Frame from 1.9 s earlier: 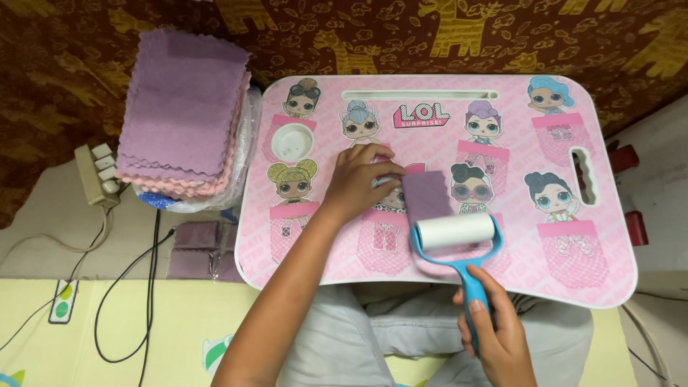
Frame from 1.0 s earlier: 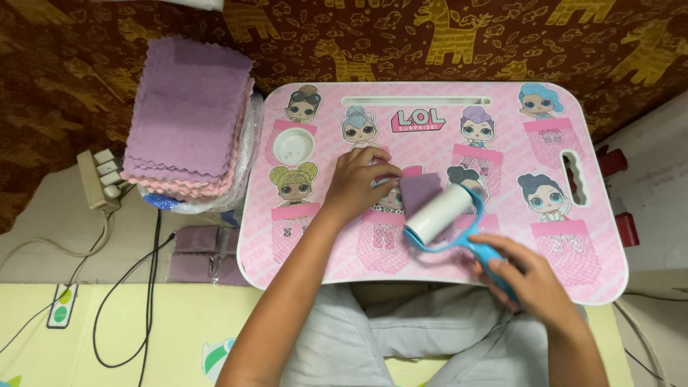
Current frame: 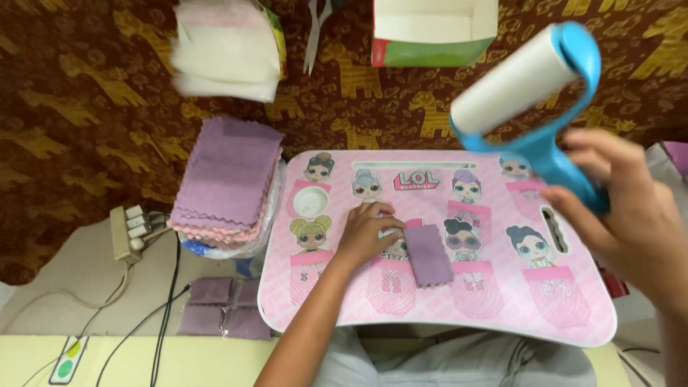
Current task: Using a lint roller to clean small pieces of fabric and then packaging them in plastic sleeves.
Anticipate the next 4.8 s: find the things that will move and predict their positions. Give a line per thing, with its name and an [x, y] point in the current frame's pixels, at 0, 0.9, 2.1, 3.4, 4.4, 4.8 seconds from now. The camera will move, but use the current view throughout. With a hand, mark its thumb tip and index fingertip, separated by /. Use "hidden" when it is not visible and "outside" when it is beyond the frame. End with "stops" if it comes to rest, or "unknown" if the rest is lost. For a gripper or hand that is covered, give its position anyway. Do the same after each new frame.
blue lint roller: [537, 134] [449, 39] [449, 39] [449, 39] hidden hidden
clear plastic sleeve: hidden hidden hidden [362, 100] [423, 255] [404, 230]
left hand: [401, 235]/[405, 229] [401, 234]/[405, 230] [267, 92]/[259, 70] [380, 145]/[383, 146] [409, 222]/[409, 217] [375, 213]/[378, 212]
right hand: [546, 196]/[574, 140] [420, 82]/[401, 75] [434, 214]/[428, 212] [454, 206]/[426, 203] [451, 203]/[425, 204] [437, 226]/[430, 217]

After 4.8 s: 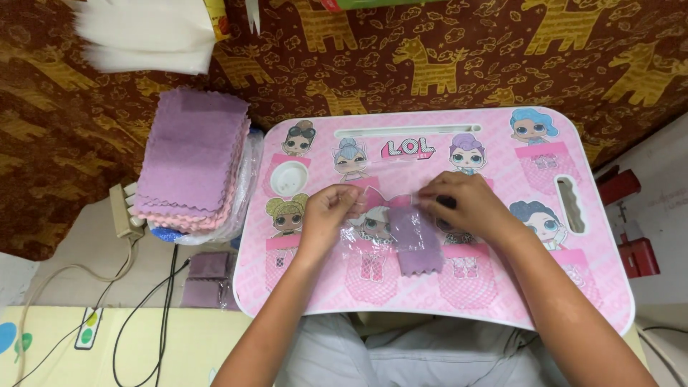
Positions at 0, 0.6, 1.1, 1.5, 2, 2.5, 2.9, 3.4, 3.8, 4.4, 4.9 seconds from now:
small folded purple cloth: [416, 239] [417, 232] [479, 166] [470, 175] [443, 191] [433, 202] [430, 208] [427, 219] [422, 216] [410, 181] [410, 182]
clear plastic sleeve: [387, 210] [377, 214] [393, 226] [426, 256] [430, 258] [410, 250] [414, 248] [414, 252] [413, 239] [411, 211] [412, 208]
left hand: [354, 191]/[360, 190] [353, 189]/[360, 191] [379, 203]/[382, 203] [408, 220]/[408, 214] [418, 221]/[418, 217] [405, 209]/[410, 207] [400, 207]/[405, 205] [411, 208]/[411, 204] [403, 204]/[404, 201] [384, 181]/[383, 167] [385, 189]/[383, 159]
right hand: [424, 204]/[418, 194] [424, 211]/[423, 201] [508, 141]/[521, 131] [499, 150]/[515, 137] [456, 166]/[464, 148] [436, 180]/[441, 160] [426, 190]/[432, 168] [419, 203]/[419, 180] [422, 192]/[420, 186] [430, 188]/[431, 158] [431, 185]/[431, 161]

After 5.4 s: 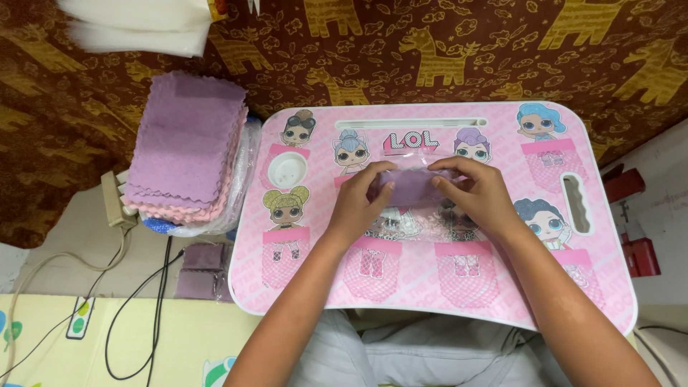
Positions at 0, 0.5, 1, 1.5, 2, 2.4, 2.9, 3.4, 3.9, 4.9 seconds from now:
small folded purple cloth: [414, 187] [414, 191] [412, 189] [413, 194] [411, 201] [409, 196] [410, 200] [414, 198] [409, 193] [409, 185]
clear plastic sleeve: [414, 201] [415, 202] [412, 196] [413, 195] [411, 193] [409, 185] [410, 183] [413, 179] [408, 171] [411, 184]
left hand: [391, 188]/[396, 169] [389, 184]/[394, 167] [387, 179]/[369, 136] [393, 179]/[383, 141] [394, 180]/[384, 146] [384, 173]/[362, 137] [383, 172]/[341, 133] [395, 177]/[385, 147] [387, 174]/[378, 148] [385, 168]/[389, 160]
right hand: [433, 183]/[430, 169] [435, 177]/[429, 170] [439, 176]/[447, 137] [439, 174]/[453, 138] [434, 179]/[449, 138] [434, 178]/[433, 150] [430, 182]/[440, 147] [437, 172]/[454, 140] [433, 175]/[446, 137] [439, 163]/[429, 155]

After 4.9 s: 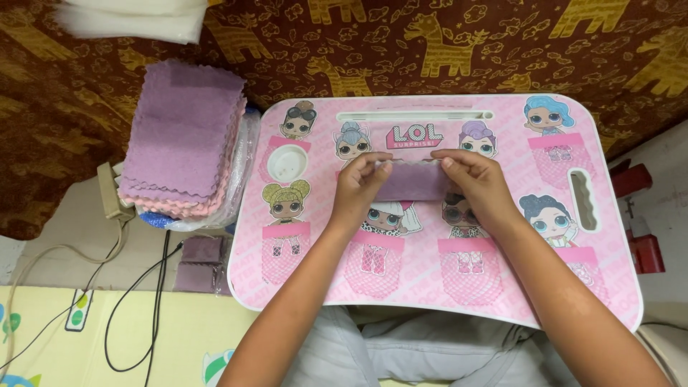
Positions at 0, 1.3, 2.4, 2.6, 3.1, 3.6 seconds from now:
small folded purple cloth: [412, 181] [415, 178] [414, 166] [413, 167] [408, 179] [216, 259]
clear plastic sleeve: [414, 180] [419, 178] [419, 166] [417, 167] [411, 179] [216, 259]
left hand: [388, 163]/[392, 155] [374, 162]/[383, 161] [414, 181]/[423, 184] [412, 182]/[423, 185] [395, 180]/[399, 179] [223, 272]/[203, 271]
right hand: [443, 158]/[433, 150] [459, 160]/[448, 154] [444, 176]/[452, 138] [446, 175]/[451, 140] [457, 161]/[446, 143] [438, 158]/[430, 141]

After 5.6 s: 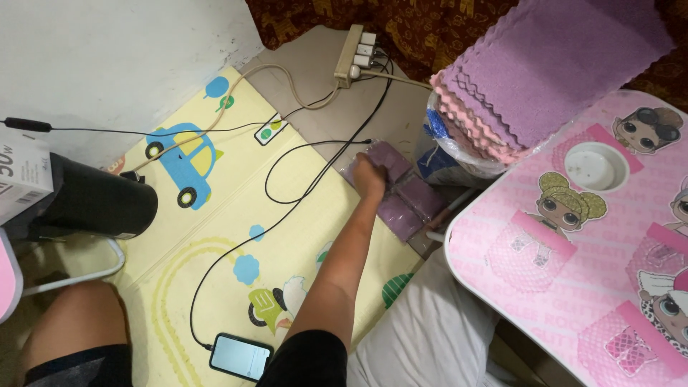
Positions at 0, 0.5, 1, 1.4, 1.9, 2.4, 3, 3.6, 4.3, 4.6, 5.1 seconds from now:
purple and grey scalloped cloth: [559, 54] [559, 54] [559, 54] [559, 54] [573, 51] [579, 51] [596, 37] outside outside outside outside
left hand: [382, 168]/[368, 160] [395, 170]/[392, 163] [428, 111]/[426, 90] [484, 90]/[497, 87] [478, 80]/[482, 87] [485, 72]/[489, 68] [504, 97]/[516, 68] outside outside outside outside

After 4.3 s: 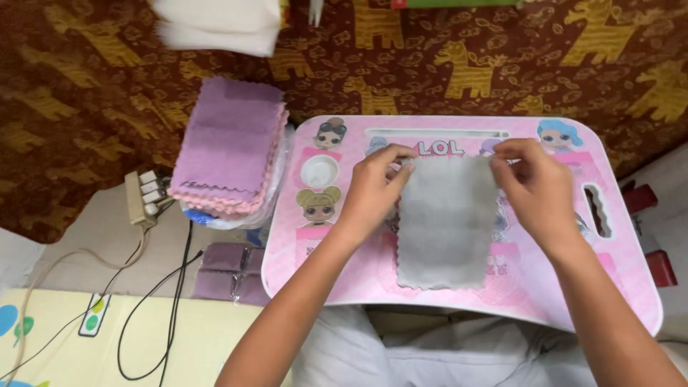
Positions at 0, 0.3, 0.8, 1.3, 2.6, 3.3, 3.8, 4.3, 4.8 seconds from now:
blue lint roller: hidden hidden outside outside [435, 211] [473, 303] [442, 174] [481, 294] [426, 236]
left hand: [410, 166]/[418, 157] [407, 194]/[411, 176] [410, 197]/[410, 173] [406, 196]/[405, 174] [386, 171]/[392, 159] [401, 195]/[402, 177] [396, 189]/[398, 174] stops
right hand: [498, 163]/[497, 153] [466, 190]/[462, 175] [500, 93]/[508, 78] [523, 12]/outside [450, 229]/[441, 214] [493, 349]/[484, 314] [449, 189]/[442, 176] [502, 333]/[488, 306] [449, 250]/[428, 242]

